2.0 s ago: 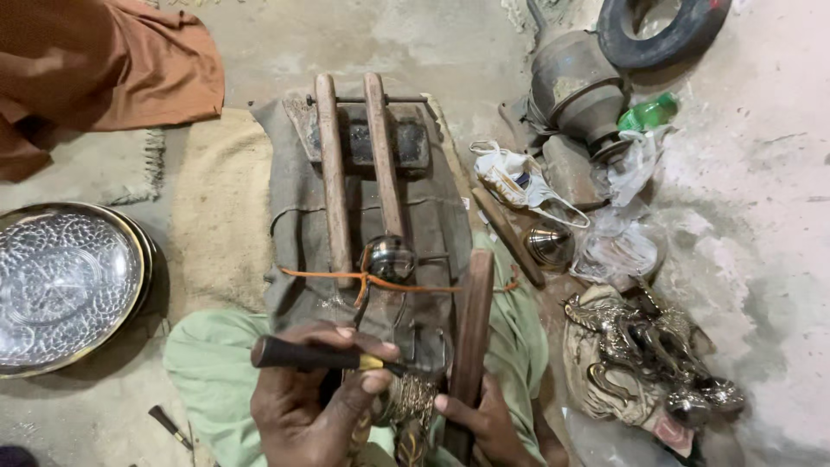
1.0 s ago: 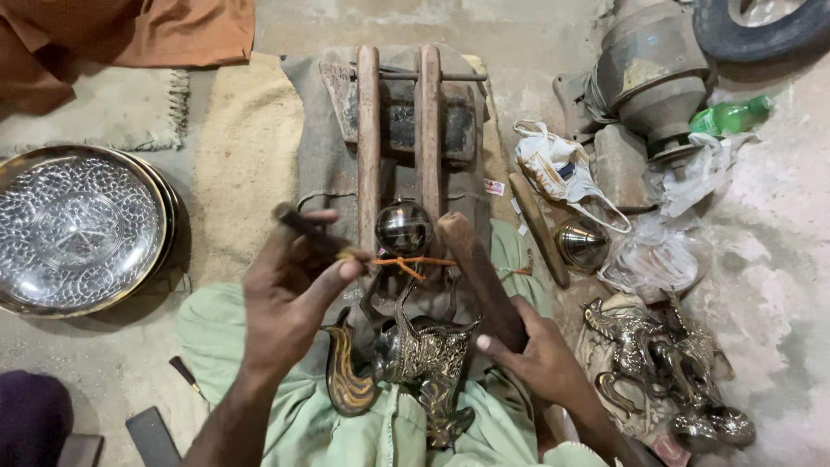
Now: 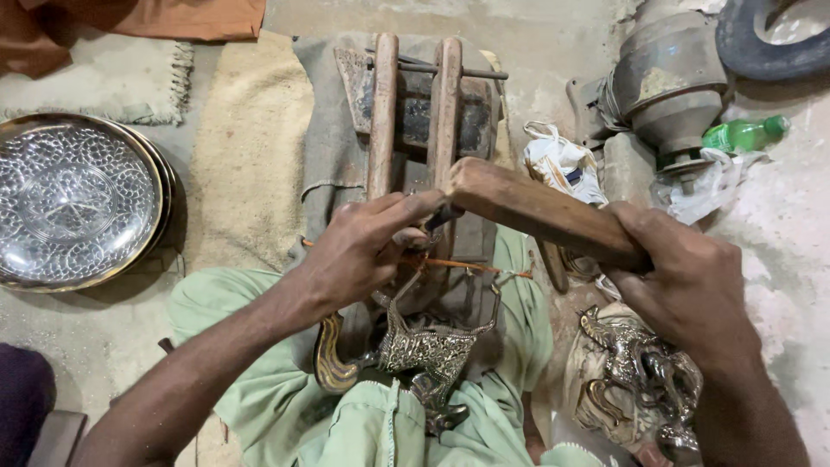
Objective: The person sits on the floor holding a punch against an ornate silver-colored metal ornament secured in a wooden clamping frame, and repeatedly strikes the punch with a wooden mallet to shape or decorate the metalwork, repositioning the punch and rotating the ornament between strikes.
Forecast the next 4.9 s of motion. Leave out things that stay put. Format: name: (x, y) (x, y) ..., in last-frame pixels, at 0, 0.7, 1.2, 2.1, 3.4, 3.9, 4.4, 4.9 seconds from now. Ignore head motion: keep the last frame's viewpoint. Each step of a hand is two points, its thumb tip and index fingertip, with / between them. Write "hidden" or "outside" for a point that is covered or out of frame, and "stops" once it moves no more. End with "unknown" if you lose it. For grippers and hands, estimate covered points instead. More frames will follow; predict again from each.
dark-handled metal punch with brass collar: (438, 218) (417, 235) (434, 258) (425, 249) (323, 214) (283, 312) (410, 374) outside
wooden bar mallet: (560, 221) (557, 240) (657, 275) (674, 267) (493, 214) (517, 359) (493, 411) (496, 324)
ornate silver animal figurine on a ball: (421, 350) (421, 350) (421, 350) (421, 350) (421, 350) (422, 351) (416, 436) (400, 419)
left hand: (391, 246)/(448, 196) (388, 245)/(428, 210) (397, 248)/(452, 242) (405, 264)/(449, 238) (353, 230)/(323, 181) (302, 339)/(285, 282) (447, 419)/(426, 366) outside
right hand: (602, 262)/(613, 204) (611, 273)/(622, 221) (600, 285)/(639, 273) (621, 231)/(630, 214) (570, 240)/(554, 200) (479, 411)/(489, 366) outside/(454, 438) (480, 388)/(488, 348)

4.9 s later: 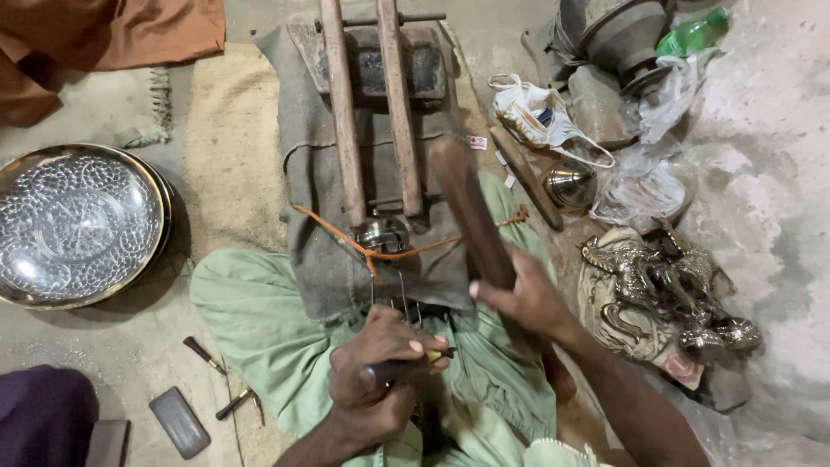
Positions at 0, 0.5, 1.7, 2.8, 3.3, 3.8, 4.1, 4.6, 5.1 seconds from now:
dark-handled metal punch with brass collar: (405, 367) (388, 389) (445, 210) (461, 235) (458, 231) (449, 213) (432, 210) (403, 225) (408, 218)
wooden bar mallet: (477, 231) (365, 132) (522, 216) (514, 279) (515, 261) (568, 176) (514, 188) (523, 182) (544, 130)
ornate silver animal figurine on a ball: (396, 318) (394, 330) (404, 356) stops
left hand: (428, 359)/(412, 344) (429, 380)/(397, 374) (423, 240)/(449, 184) (435, 250)/(478, 219) (435, 246)/(479, 215) (422, 243)/(453, 190) (412, 240)/(435, 185) (403, 248)/(399, 194) (397, 243)/(401, 195)
right hand: (472, 291)/(475, 258) (388, 182)/(403, 129) (537, 261)/(550, 221) (500, 321)/(521, 295) (518, 297)/(534, 274) (540, 240)/(550, 202) (558, 212)/(554, 165) (556, 198)/(555, 156) (553, 213)/(565, 171)

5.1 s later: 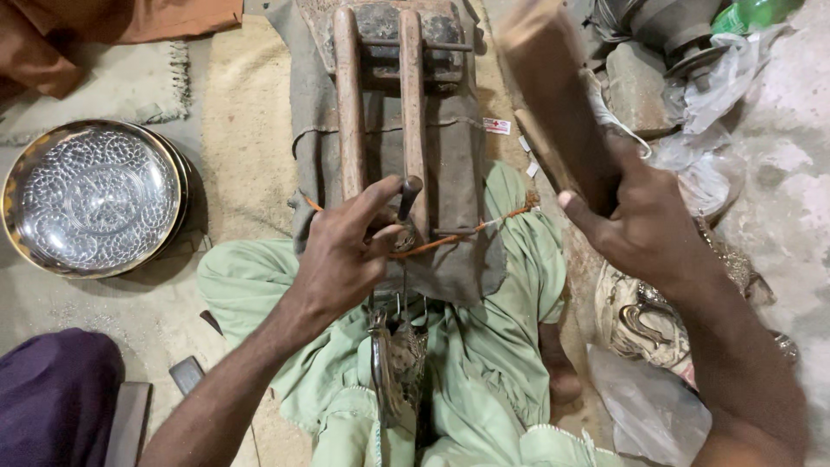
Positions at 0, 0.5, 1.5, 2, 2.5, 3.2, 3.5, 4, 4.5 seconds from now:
dark-handled metal punch with brass collar: (407, 204) (443, 212) (449, 223) (440, 218) (429, 204) (379, 202) (377, 206) (397, 202) (419, 232)
wooden bar mallet: (564, 110) (533, 228) (517, 265) (550, 247) (588, 167) (525, 158) (498, 161) (544, 131) (547, 254)
left hand: (395, 229)/(400, 178) (416, 242)/(447, 196) (427, 240)/(466, 220) (430, 244)/(470, 205) (386, 222)/(433, 182) (378, 228)/(371, 173) (376, 233)/(368, 184) (381, 233)/(393, 178) (395, 249)/(443, 219)
right hand: (568, 205)/(586, 158) (560, 270)/(574, 239) (519, 303)/(539, 270) (539, 270)/(557, 257) (558, 225)/(581, 189) (575, 165)/(549, 112) (571, 179)/(542, 138) (562, 209)/(567, 155) (540, 284)/(564, 265)

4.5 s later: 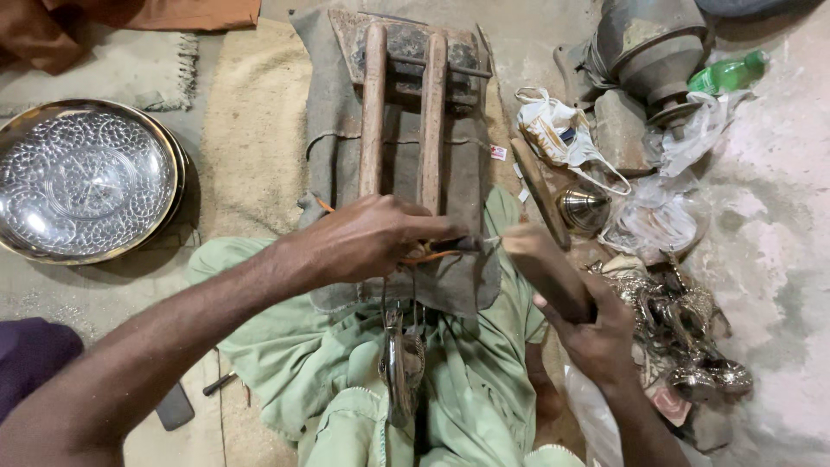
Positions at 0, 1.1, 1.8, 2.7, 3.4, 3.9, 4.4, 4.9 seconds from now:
dark-handled metal punch with brass collar: (444, 241) (451, 234) (398, 209) (388, 217) (432, 243) (436, 246) (433, 231) (416, 215)
wooden bar mallet: (550, 274) (559, 241) (535, 148) (549, 172) (585, 251) (549, 260) (560, 222) (537, 179)
left hand: (418, 256)/(468, 230) (424, 251)/(474, 217) (389, 234)/(396, 185) (386, 239)/(381, 193) (400, 258)/(449, 224) (413, 251)/(454, 237) (413, 252)/(456, 215) (398, 237)/(426, 197)
right hand: (541, 301)/(566, 284) (564, 260)/(587, 239) (591, 158)/(556, 120) (604, 188)/(577, 136) (583, 265)/(592, 238) (582, 257)/(592, 234) (600, 211)/(622, 198) (600, 170)/(594, 138)

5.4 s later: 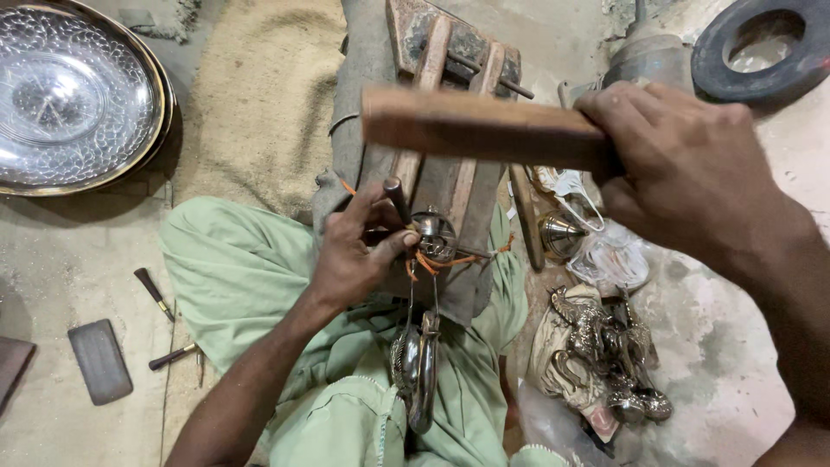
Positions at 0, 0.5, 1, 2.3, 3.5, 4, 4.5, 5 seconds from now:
dark-handled metal punch with brass collar: (402, 210) (390, 205) (338, 225) (473, 238) (472, 243) (435, 211) hidden hidden
wooden bar mallet: (512, 131) (488, 280) (555, 356) (611, 255) (579, 242) (550, 202) (527, 222) (538, 255)
left hand: (418, 232)/(405, 185) (398, 224)/(395, 166) (338, 250)/(342, 199) (441, 243)/(487, 227) (436, 248)/(488, 234) (418, 239)/(437, 196) (442, 454)/(459, 438) outside
right hand: (603, 160)/(593, 113) (484, 370)/(461, 308) (496, 415)/(501, 371) (579, 273)/(619, 248) (587, 251)/(609, 229) (620, 238)/(612, 204) (522, 271)/(539, 245) (515, 278)/(528, 264)

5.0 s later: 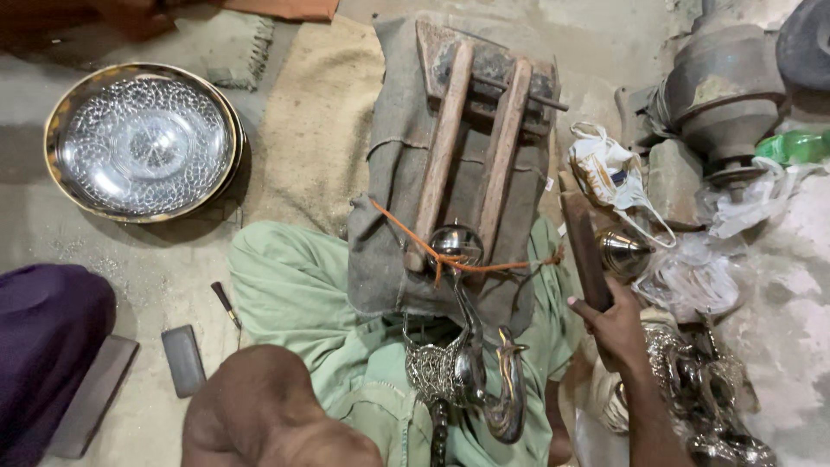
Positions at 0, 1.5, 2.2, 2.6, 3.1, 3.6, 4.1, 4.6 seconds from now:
dark-handled metal punch with brass collar: hidden hidden (368, 311) (414, 262) (321, 240) (306, 293) hidden hidden
orange cord: (453, 265) (453, 265) (453, 265) (462, 270) (450, 269) (465, 273) (455, 273) (445, 280)
left hand: outside outside (406, 297)/(398, 281) (403, 271)/(421, 246) (359, 236)/(361, 225) (368, 277)/(366, 272) outside outside
right hand: (564, 295)/(581, 280) (550, 359)/(517, 365) (543, 384)/(552, 395) (529, 282)/(538, 263) (503, 310)/(502, 308) (549, 292)/(553, 280) (538, 290)/(541, 276) (571, 300)/(573, 291)

